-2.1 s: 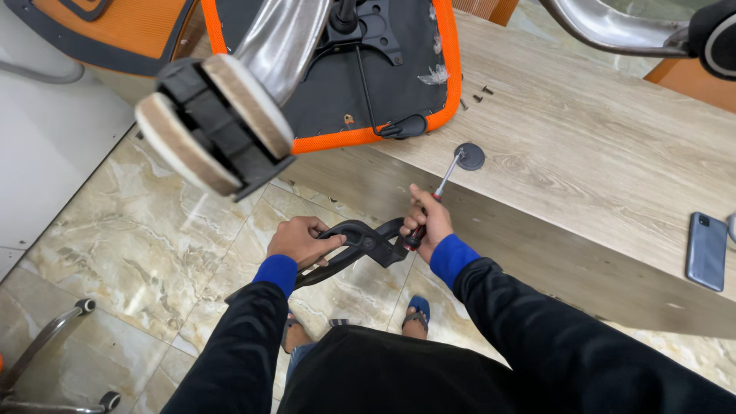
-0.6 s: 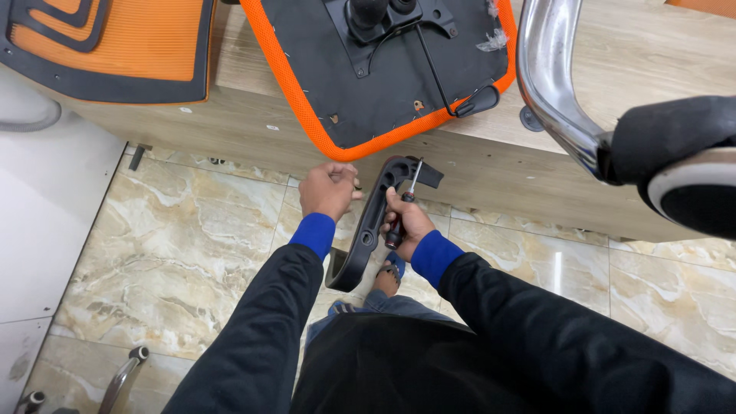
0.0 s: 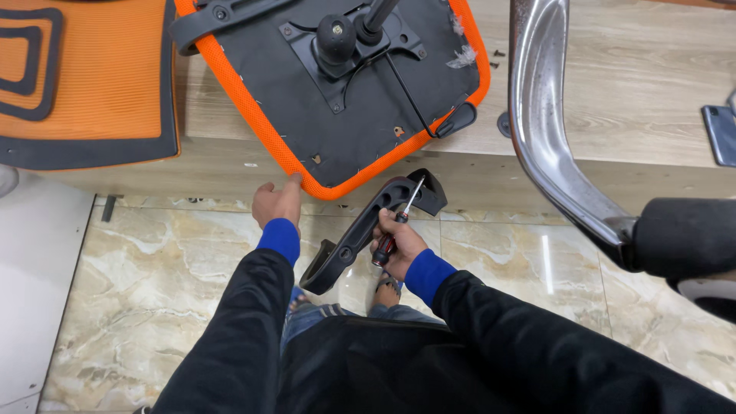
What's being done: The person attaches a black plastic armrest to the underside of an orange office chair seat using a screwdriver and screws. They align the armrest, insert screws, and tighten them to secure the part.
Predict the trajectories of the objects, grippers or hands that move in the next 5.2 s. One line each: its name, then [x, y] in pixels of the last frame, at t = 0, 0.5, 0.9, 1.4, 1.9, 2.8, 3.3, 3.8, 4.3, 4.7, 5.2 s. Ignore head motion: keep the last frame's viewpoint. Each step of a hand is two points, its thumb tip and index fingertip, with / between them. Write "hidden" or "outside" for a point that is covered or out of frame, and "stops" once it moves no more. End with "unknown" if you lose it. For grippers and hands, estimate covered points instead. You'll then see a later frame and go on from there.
black plastic armrest: [366, 228] [359, 208] [351, 201] [356, 206] [344, 186] [327, 156] [320, 150] [319, 150] [326, 148] stops
red and black screwdriver: [398, 224] [390, 210] [388, 208] [390, 212] [385, 195] [378, 163] stops
orange office chair seat with base: [339, 67] [326, 56] [328, 52] [323, 57] [324, 63] [321, 69] stops
left hand: [294, 173]/[272, 185] [317, 144]/[312, 155] [317, 144]/[311, 159] [306, 149]/[301, 162] [295, 162]/[290, 179] [290, 178]/[272, 161] [286, 175]/[267, 159] [281, 173]/[265, 154] [267, 169]/[243, 174] [281, 162]/[272, 171] [299, 182]/[292, 184]
right hand: [381, 208]/[384, 217] [378, 193]/[376, 204] [377, 189]/[374, 198] [380, 192]/[379, 202] [372, 176]/[369, 185] [361, 151]/[360, 156] [349, 158]/[353, 154] [353, 161]/[355, 156] [363, 154]/[363, 152] stops

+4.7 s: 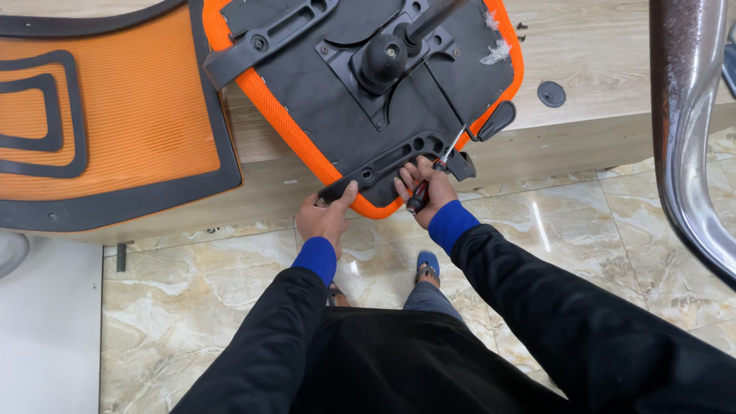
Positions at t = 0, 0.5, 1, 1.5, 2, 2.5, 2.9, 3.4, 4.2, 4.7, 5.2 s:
red and black screwdriver: [436, 169] [437, 170] [429, 206] [414, 201] stops
left hand: [355, 185]/[337, 194] [367, 200]/[356, 203] [363, 200]/[331, 201] [340, 173]/[324, 191] [350, 197]/[353, 184] [371, 187]/[366, 178] [380, 184]/[375, 178] [381, 181]/[367, 178] [380, 192]/[370, 163] [380, 198]/[381, 180] [365, 193]/[358, 156]
right hand: [422, 164]/[416, 155] [422, 167]/[420, 159] [410, 189]/[403, 201] [398, 177]/[395, 199] [388, 177]/[394, 198] [388, 176]/[389, 198] [389, 175]/[393, 199] stops

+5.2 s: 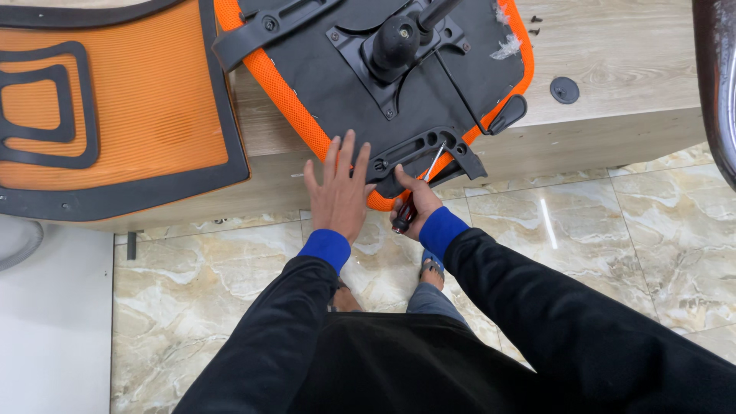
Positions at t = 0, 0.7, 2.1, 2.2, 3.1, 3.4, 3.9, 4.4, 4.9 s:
black plastic armrest: [403, 151] [404, 152] [393, 163] [393, 162] [394, 152] stops
red and black screwdriver: [420, 189] [421, 188] [437, 150] [437, 148] [428, 186] [432, 173] [438, 176] [431, 171] [428, 159]
left hand: [371, 183]/[364, 145] [382, 158]/[325, 171] [374, 164]/[320, 174] [373, 164]/[320, 174] [369, 165]/[318, 177] stops
right hand: [399, 165]/[405, 188] [392, 174]/[398, 189] [426, 141]/[427, 142] [426, 140]/[427, 140] [424, 207]/[445, 181] [448, 194]/[454, 167] [445, 183]/[458, 167] [437, 180]/[448, 165] [434, 162]/[450, 134]

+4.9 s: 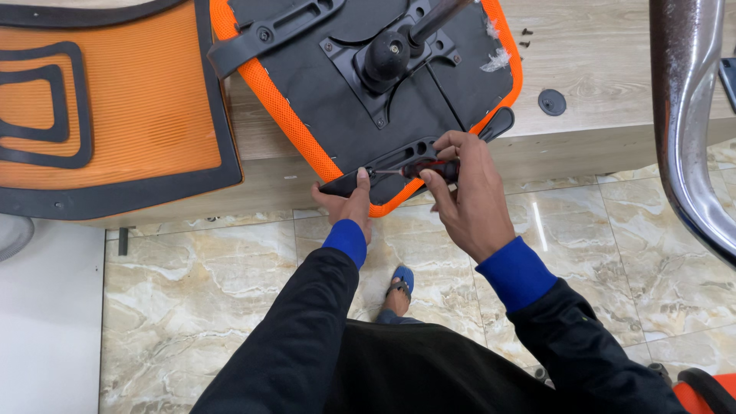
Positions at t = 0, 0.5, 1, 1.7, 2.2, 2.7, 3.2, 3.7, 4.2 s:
red and black screwdriver: [419, 170] [418, 159] [419, 165] [415, 168] [415, 172] [409, 166] [403, 166] [404, 174] [409, 170]
right hand: [425, 173]/[441, 146] [425, 147]/[439, 142] [429, 171]/[437, 156] [425, 151]/[450, 164] [413, 168]/[440, 156] [392, 166]/[411, 133] [400, 172]/[418, 138] [400, 183]/[413, 145] [429, 175]/[432, 154]

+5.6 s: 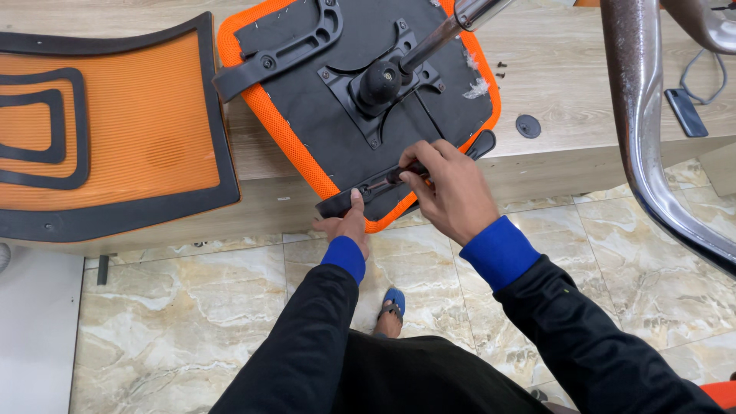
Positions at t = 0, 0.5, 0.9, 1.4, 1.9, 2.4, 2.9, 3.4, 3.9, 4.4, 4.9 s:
red and black screwdriver: [401, 176] [402, 178] [408, 179] [410, 179] stops
right hand: [396, 173]/[405, 157] [399, 174]/[422, 170] [410, 175]/[425, 161] [418, 175]/[449, 181] [421, 168]/[440, 169] [411, 170]/[441, 163] [412, 184]/[434, 155] [409, 183]/[426, 145] [420, 179]/[427, 148] [412, 192]/[411, 166] [424, 189]/[424, 162]

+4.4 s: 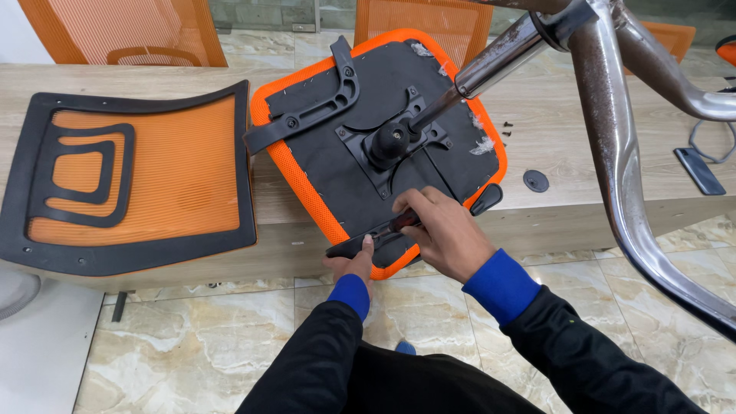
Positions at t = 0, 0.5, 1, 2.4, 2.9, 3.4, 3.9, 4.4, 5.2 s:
red and black screwdriver: [400, 222] [403, 222] [407, 225] [405, 222] [391, 221] [379, 218] [390, 217] [391, 210] [384, 208]
left hand: [370, 239]/[325, 260] [367, 239]/[327, 259] [369, 240]/[327, 259] [347, 222]/[333, 254] [349, 233]/[321, 236] [354, 243]/[322, 235] [356, 242]/[322, 235] [362, 237]/[313, 227] [354, 232]/[309, 228]
right hand: [402, 231]/[401, 208] [412, 228]/[411, 204] [408, 223]/[421, 210] [423, 213]/[432, 193] [397, 218]/[414, 191] [382, 216]/[405, 184] [397, 220]/[416, 186] [397, 213]/[414, 176] [391, 209]/[418, 175]

